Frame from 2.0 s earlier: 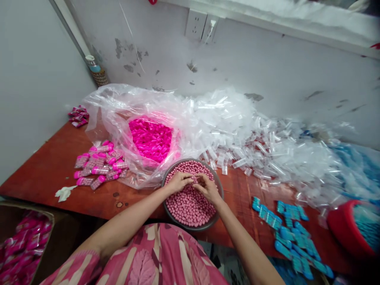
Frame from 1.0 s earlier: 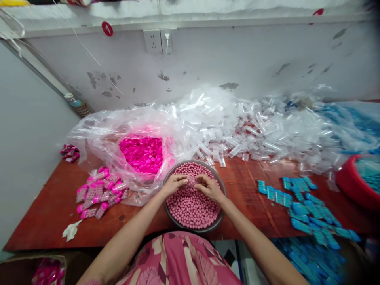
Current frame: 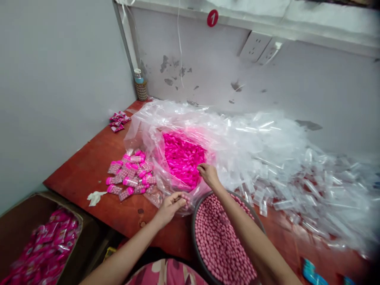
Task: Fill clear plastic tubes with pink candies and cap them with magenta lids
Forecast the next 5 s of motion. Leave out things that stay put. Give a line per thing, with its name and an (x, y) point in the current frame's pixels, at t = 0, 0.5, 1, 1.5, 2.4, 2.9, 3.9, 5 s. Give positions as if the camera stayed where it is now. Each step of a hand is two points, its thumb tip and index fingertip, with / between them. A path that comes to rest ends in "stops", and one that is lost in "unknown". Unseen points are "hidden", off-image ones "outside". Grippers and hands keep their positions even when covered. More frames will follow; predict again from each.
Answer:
clear plastic candy tube: (185, 199) (170, 190) (194, 192) (216, 203) (207, 210) (204, 210) (134, 160) (135, 159)
magenta lid: (198, 168) (194, 159) (202, 184) (224, 193) (213, 211) (211, 209) (142, 159) (142, 159)
clear plastic candy tube: hidden hidden hidden (236, 241) hidden hidden (227, 221) (239, 240)
left hand: (186, 201)/(189, 198) (168, 186)/(171, 183) (192, 195)/(195, 190) (221, 221)/(226, 213) (214, 218)/(217, 217) (210, 220)/(214, 212) (127, 162)/(125, 157) (237, 241)/(240, 236)
right hand: (198, 167)/(197, 169) (189, 158)/(192, 154) (205, 191)/(204, 181) (234, 206)/(229, 198) (219, 224)/(210, 209) (237, 220)/(225, 213) (234, 222)/(233, 217) (245, 250)/(242, 235)

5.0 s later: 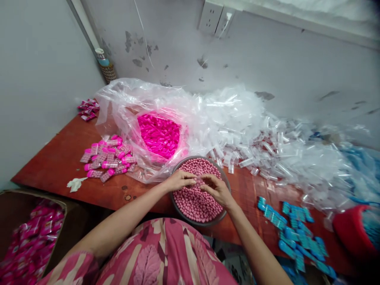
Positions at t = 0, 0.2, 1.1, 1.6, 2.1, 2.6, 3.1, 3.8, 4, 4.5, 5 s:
clear plastic candy tube: (198, 181) (197, 179) (152, 163) (145, 152) (172, 154) (186, 164) (183, 173) (181, 169) (184, 174) (174, 171) (148, 159)
magenta lid: hidden hidden hidden (172, 132) (181, 150) (193, 159) (191, 172) (188, 166) (193, 172) (180, 169) (155, 157)
clear plastic candy tube: hidden hidden hidden (172, 160) hidden hidden hidden hidden hidden hidden (197, 175)
left hand: (196, 182)/(201, 180) (195, 178)/(198, 176) (148, 159)/(152, 157) (139, 147)/(142, 144) (169, 157)/(172, 151) (181, 166)/(185, 161) (181, 173)/(187, 172) (178, 169)/(184, 164) (181, 174)/(188, 171) (170, 168)/(175, 163) unknown
right hand: (202, 186)/(201, 178) (203, 183)/(203, 181) (163, 129)/(161, 128) (166, 130)/(162, 128) (174, 146)/(177, 143) (191, 164)/(186, 155) (189, 177)/(181, 165) (201, 169)/(195, 165) (194, 167)/(186, 166) (176, 160)/(171, 160) (200, 172)/(201, 170)

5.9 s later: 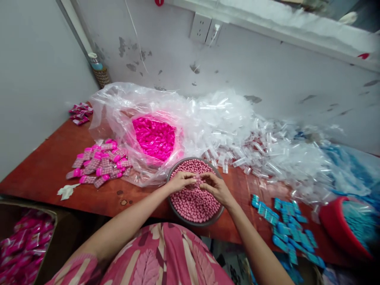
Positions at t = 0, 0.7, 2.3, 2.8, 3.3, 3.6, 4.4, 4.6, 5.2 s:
clear plastic candy tube: (198, 180) (196, 178) (150, 166) (152, 164) (167, 172) (175, 172) (178, 174) (175, 174) (172, 176)
magenta lid: hidden hidden hidden (166, 141) (172, 170) (180, 169) (183, 169) (180, 169) (179, 174)
left hand: (198, 181)/(201, 180) (194, 176)/(197, 175) (133, 158)/(138, 156) (134, 158)/(140, 156) (158, 171)/(164, 167) (168, 172)/(173, 171) (172, 171)/(178, 168) (170, 170)/(175, 166) (163, 172)/(169, 168)
right hand: (202, 185)/(200, 177) (200, 181)/(199, 176) (157, 136)/(161, 135) (152, 140)/(157, 138) (163, 168)/(163, 164) (174, 172)/(173, 169) (187, 176)/(184, 167) (188, 177)/(187, 168) (174, 167)/(170, 165)

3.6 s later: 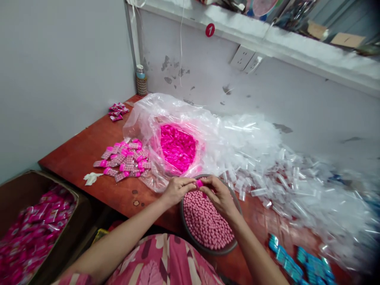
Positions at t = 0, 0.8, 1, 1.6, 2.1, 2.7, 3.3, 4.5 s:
clear plastic candy tube: (193, 185) (195, 188) (192, 188) (190, 189) (162, 186) (138, 182) (107, 176) (107, 176)
magenta lid: (199, 184) (202, 184) (199, 184) (196, 189) (167, 180) (142, 181) (107, 183) (107, 183)
clear plastic candy tube: (209, 195) (209, 195) (209, 195) (209, 195) (209, 195) (212, 197) (219, 207) (193, 179)
left hand: (196, 186)/(200, 186) (201, 187)/(205, 185) (199, 185)/(203, 182) (190, 185)/(196, 182) (164, 175)/(165, 171) (185, 186)/(188, 180) (221, 210)/(224, 208) (194, 176)/(195, 175)
right hand: (202, 188)/(201, 184) (215, 196)/(213, 186) (216, 196)/(215, 187) (202, 182)/(198, 179) (179, 179)/(176, 177) (214, 194)/(214, 197) (227, 214)/(224, 205) (193, 146)/(190, 147)

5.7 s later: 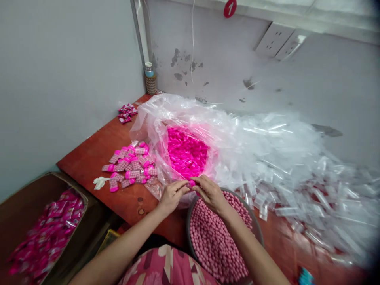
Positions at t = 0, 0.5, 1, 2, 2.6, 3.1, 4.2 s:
clear plastic candy tube: (186, 187) (196, 206) (198, 205) hidden hidden hidden hidden
magenta lid: (192, 184) (202, 202) (205, 203) hidden hidden hidden hidden
clear plastic candy tube: hidden hidden hidden (262, 197) (269, 203) (248, 236) (230, 244)
left hand: (187, 187)/(191, 183) (198, 202)/(203, 197) (198, 202)/(202, 197) unknown
right hand: (195, 188)/(190, 179) (205, 209)/(200, 198) (212, 201)/(206, 194) (261, 195)/(260, 193) (271, 200)/(263, 196) (254, 239)/(250, 234) (235, 259)/(232, 236)

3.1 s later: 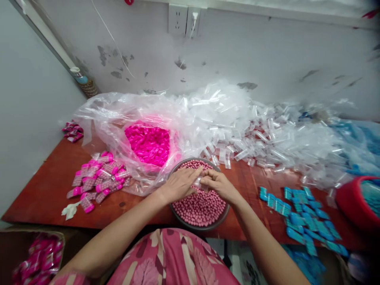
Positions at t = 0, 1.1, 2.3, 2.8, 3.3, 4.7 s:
clear plastic candy tube: (199, 181) (189, 194) (192, 184) (181, 189) (191, 183) (151, 181)
left hand: (198, 189)/(203, 169) (199, 212)/(190, 171) (194, 191)/(192, 181) (183, 190)/(184, 184) (190, 193)/(191, 187) (153, 183)/(151, 180)
right hand: (201, 181)/(200, 180) (192, 201)/(188, 187) (195, 189)/(194, 179) (195, 189)/(191, 189) (192, 188)/(193, 179) (162, 154)/(160, 153)

